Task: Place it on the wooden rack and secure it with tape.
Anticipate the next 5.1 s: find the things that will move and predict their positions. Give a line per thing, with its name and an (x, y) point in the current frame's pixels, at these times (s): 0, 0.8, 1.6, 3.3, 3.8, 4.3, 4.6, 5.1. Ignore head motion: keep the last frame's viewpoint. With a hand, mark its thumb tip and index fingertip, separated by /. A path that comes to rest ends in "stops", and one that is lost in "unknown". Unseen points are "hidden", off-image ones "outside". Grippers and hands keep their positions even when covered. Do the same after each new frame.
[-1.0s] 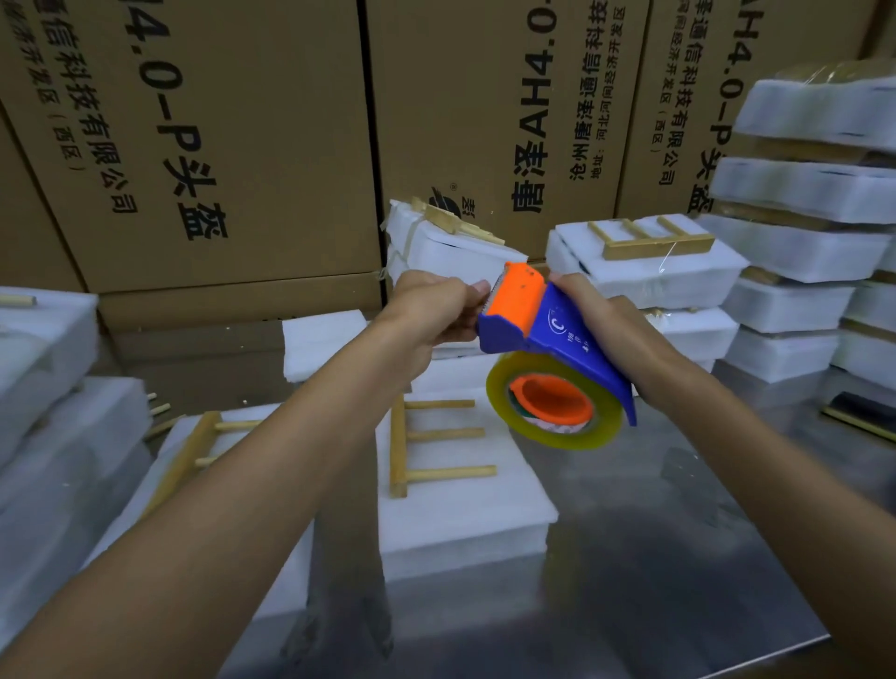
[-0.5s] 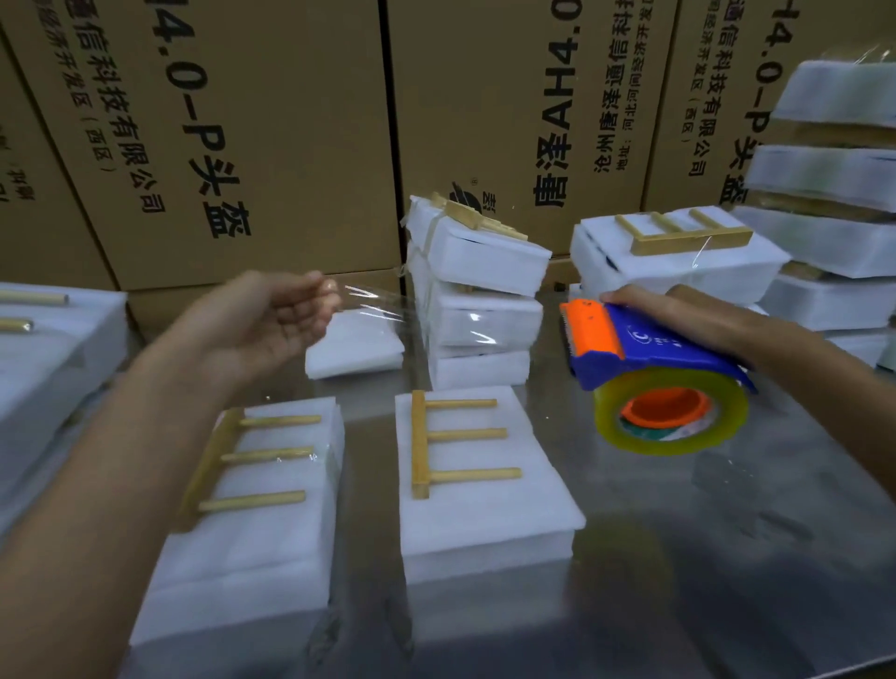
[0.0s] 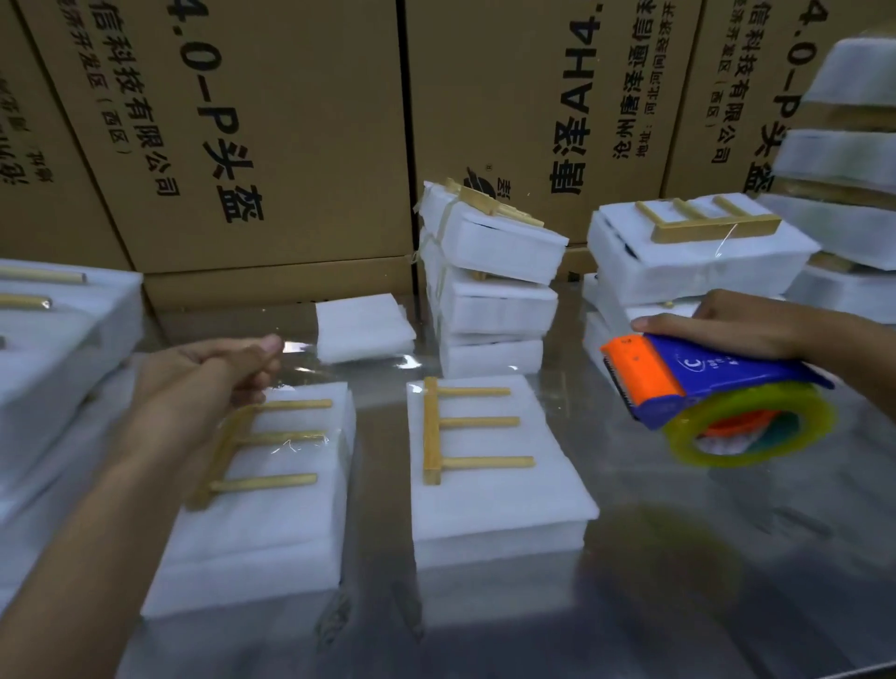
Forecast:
blue and orange tape dispenser: (717, 396) (699, 405) (680, 418) (707, 411) (722, 421) (735, 430) (709, 443) (712, 448)
left hand: (274, 340)/(273, 349) (347, 403)/(335, 389) (393, 448)/(395, 398) (573, 410)/(559, 426) (571, 404)/(562, 425) (558, 411)/(552, 429) (567, 413)/(560, 430) (581, 416)/(573, 430)
right hand: (633, 311)/(686, 373) (610, 347)/(668, 381) (600, 369)/(646, 384) (621, 351)/(648, 364) unknown

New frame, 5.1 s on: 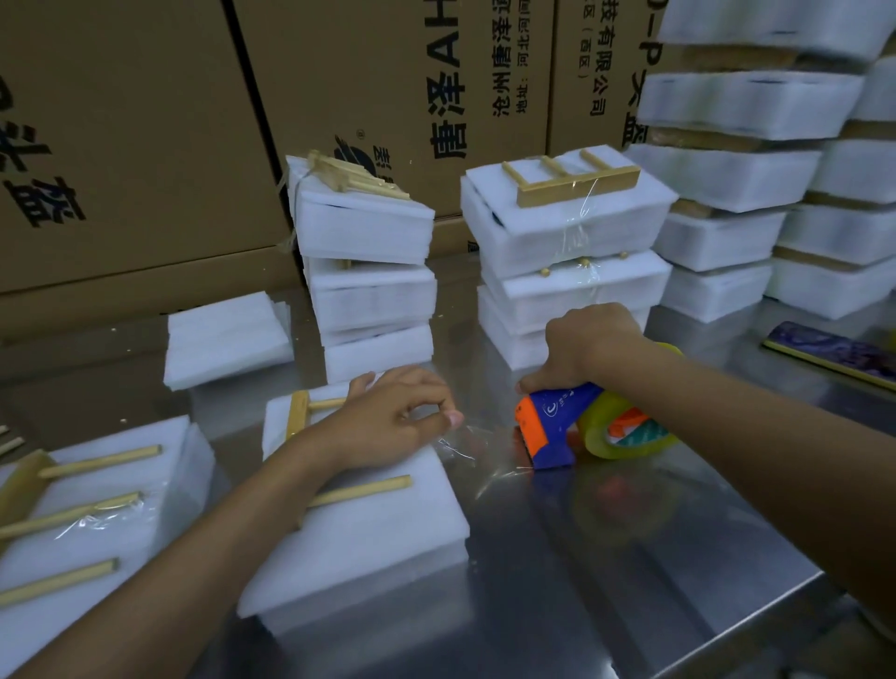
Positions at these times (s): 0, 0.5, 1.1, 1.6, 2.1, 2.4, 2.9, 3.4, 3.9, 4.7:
blue and orange tape dispenser: (595, 420) (598, 416) (622, 420) (646, 439) stops
white foam stack with wooden rack: (358, 501) (358, 501) (358, 501) (358, 501) (358, 501) (358, 501) (358, 501) (361, 491) (333, 452) (348, 442)
left hand: (459, 411)/(453, 428) (457, 386)/(454, 401) (452, 402)/(463, 390) (447, 388)/(450, 382) (442, 394)/(450, 386) (453, 412)/(469, 386) (434, 390)/(452, 358) (294, 431)/(301, 434) (292, 429)/(282, 382) (312, 406)/(316, 413)
right hand: (516, 381)/(565, 354) (518, 379)/(572, 354) (587, 401)/(656, 424) (478, 374)/(470, 377) (475, 399)/(468, 374) (488, 421)/(485, 395) (434, 456)/(451, 427) (453, 429)/(448, 458) (420, 412)/(406, 421) (398, 387)/(387, 405)

